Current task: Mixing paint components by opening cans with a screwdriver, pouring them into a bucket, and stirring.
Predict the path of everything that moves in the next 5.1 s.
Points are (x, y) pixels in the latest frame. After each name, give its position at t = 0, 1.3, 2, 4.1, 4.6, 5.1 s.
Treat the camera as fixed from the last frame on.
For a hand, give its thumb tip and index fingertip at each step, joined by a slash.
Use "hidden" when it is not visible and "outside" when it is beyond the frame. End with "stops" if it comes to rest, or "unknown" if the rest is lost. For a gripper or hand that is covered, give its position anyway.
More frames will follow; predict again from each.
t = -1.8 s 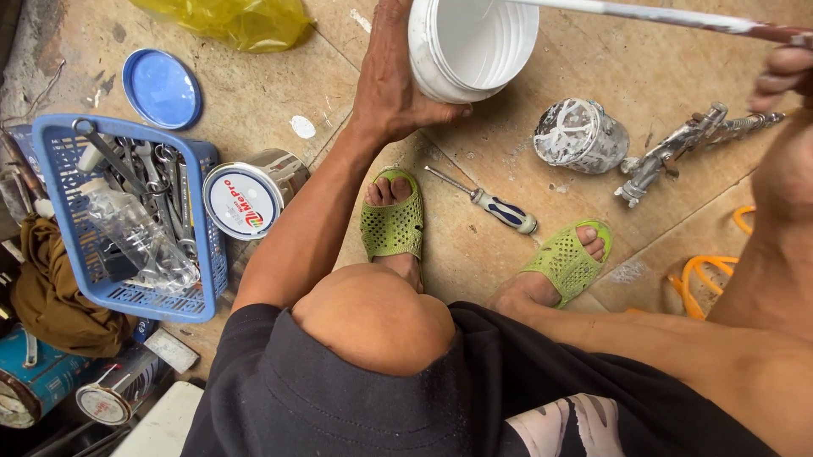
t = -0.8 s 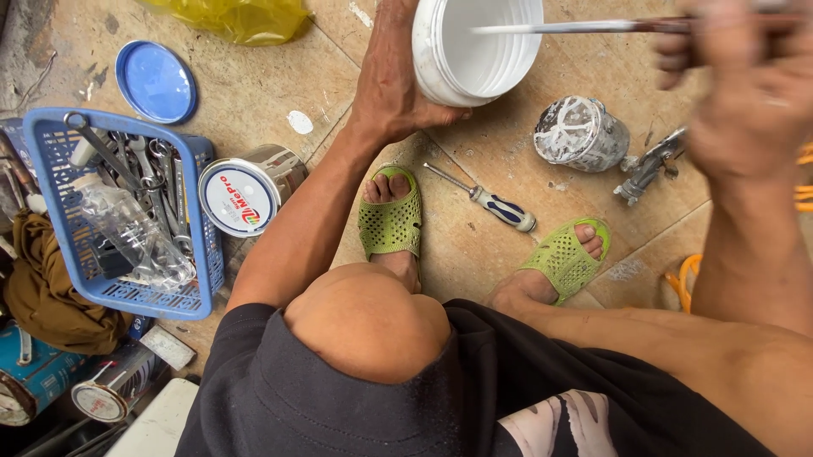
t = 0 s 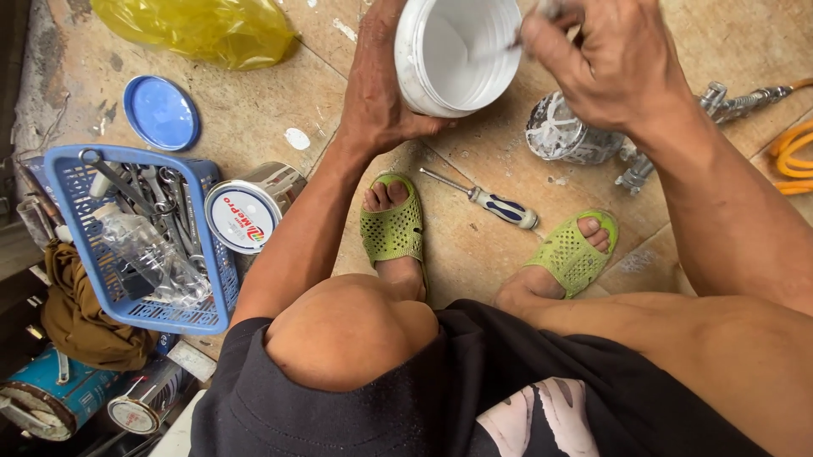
white plastic paint jar: (457, 55) (471, 54) (469, 52) (432, 27) (471, 55) (482, 50)
paint-coated brown stirring stick: (514, 44) (540, 27) (520, 41) outside (570, 36) (554, 55)
left hand: (464, 116)/outside (473, 110)/(417, 12) (475, 114)/outside (465, 91)/outside (490, 136)/(406, 26) (483, 112)/(419, 9)
right hand: (517, 37)/(521, 59) (558, 13)/(562, 29) (553, 20)/(545, 32) outside/(799, 19) (594, 12)/(594, 15) (568, 40)/(577, 48)

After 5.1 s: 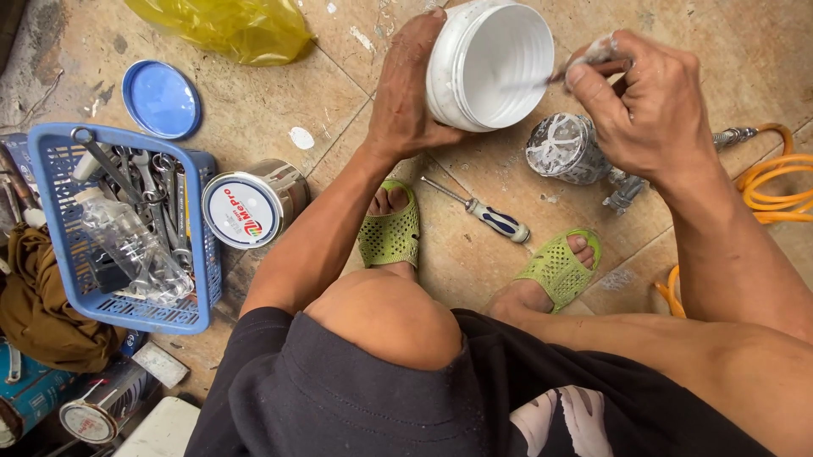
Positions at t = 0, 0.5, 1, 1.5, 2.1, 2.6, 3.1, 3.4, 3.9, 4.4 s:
white plastic paint jar: (490, 67) (488, 59) (492, 59) (493, 59) (490, 59) (492, 58) (488, 61) (489, 60) (465, 49) (502, 78)
paint-coated brown stirring stick: (559, 76) (564, 55) (570, 34) (564, 32) (549, 74) (551, 68) (546, 76) (549, 78) (589, 55) (646, 70)
left hand: (485, 125)/(437, 24) (478, 129)/(441, 1) (482, 125)/outside (472, 134)/outside (483, 130)/(449, 2) (479, 129)/outside (483, 122)/outside (482, 122)/outside (458, 89)/outside (491, 122)/(436, 16)
right hand: (573, 63)/(579, 71) (578, 47)/(575, 50) (589, 27)/(589, 31) (584, 33)/(572, 27) (568, 54)/(561, 66) (573, 54)/(568, 63) (565, 63)/(560, 71) (575, 57)/(563, 69) (625, 45)/(609, 51) (742, 64)/(730, 67)

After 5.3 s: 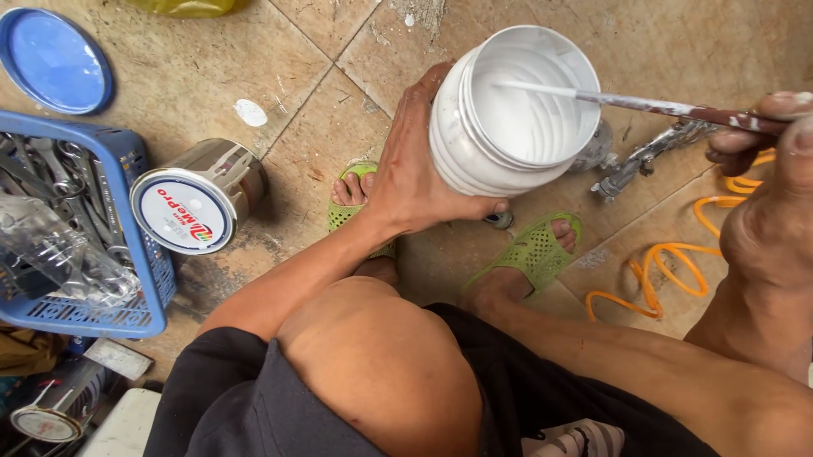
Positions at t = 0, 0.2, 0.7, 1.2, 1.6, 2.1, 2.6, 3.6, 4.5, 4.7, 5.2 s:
white plastic paint jar: (514, 112) (506, 139) (504, 107) (478, 26) (507, 65) (475, 38) (471, 39) outside (521, 28) (517, 16) (520, 17)
paint-coated brown stirring stick: (648, 105) (636, 125) (629, 117) (657, 44) (594, 23) outside (616, 37) outside outside (637, 22) (616, 9)
left hand: (502, 204)/(456, 65) (488, 215)/(445, 87) (484, 203)/(439, 53) (464, 127)/outside (473, 187)/outside (458, 146)/outside (464, 135)/outside (482, 91)/outside (493, 120)/outside (491, 108)/outside (489, 104)/outside
right hand: (812, 125)/(764, 109) (759, 107)/(713, 117) (775, 99)/(719, 104) (731, 59)/(738, 41) (631, 16)/(616, 31) outside (735, 20)/(698, 11) outside outside/(637, 12) (630, 20)/(601, 49) outside/(642, 2)

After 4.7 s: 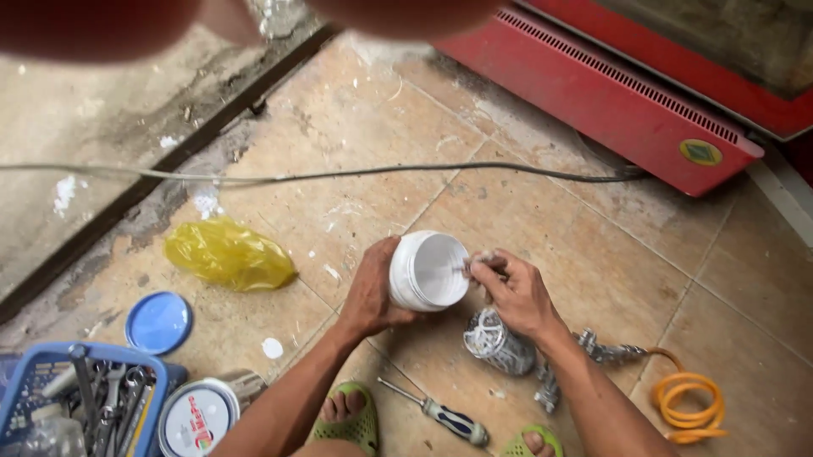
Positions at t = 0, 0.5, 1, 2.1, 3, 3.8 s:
white plastic paint jar: (428, 270) (432, 272) (421, 260) (388, 248) (384, 252) (360, 257)
paint-coated brown stirring stick: (475, 264) (473, 263) (472, 260) (521, 237) (504, 250) (479, 250)
left hand: (427, 318)/(401, 242) (428, 318)/(403, 242) (411, 304)/(390, 230) (403, 297)/(354, 235) (402, 301)/(351, 241) (388, 301)/(329, 248)
right hand: (469, 263)/(467, 277) (488, 257)/(485, 259) (488, 264)/(483, 262) (591, 244)/(594, 244) (565, 258)/(570, 257) (539, 249)/(543, 245)

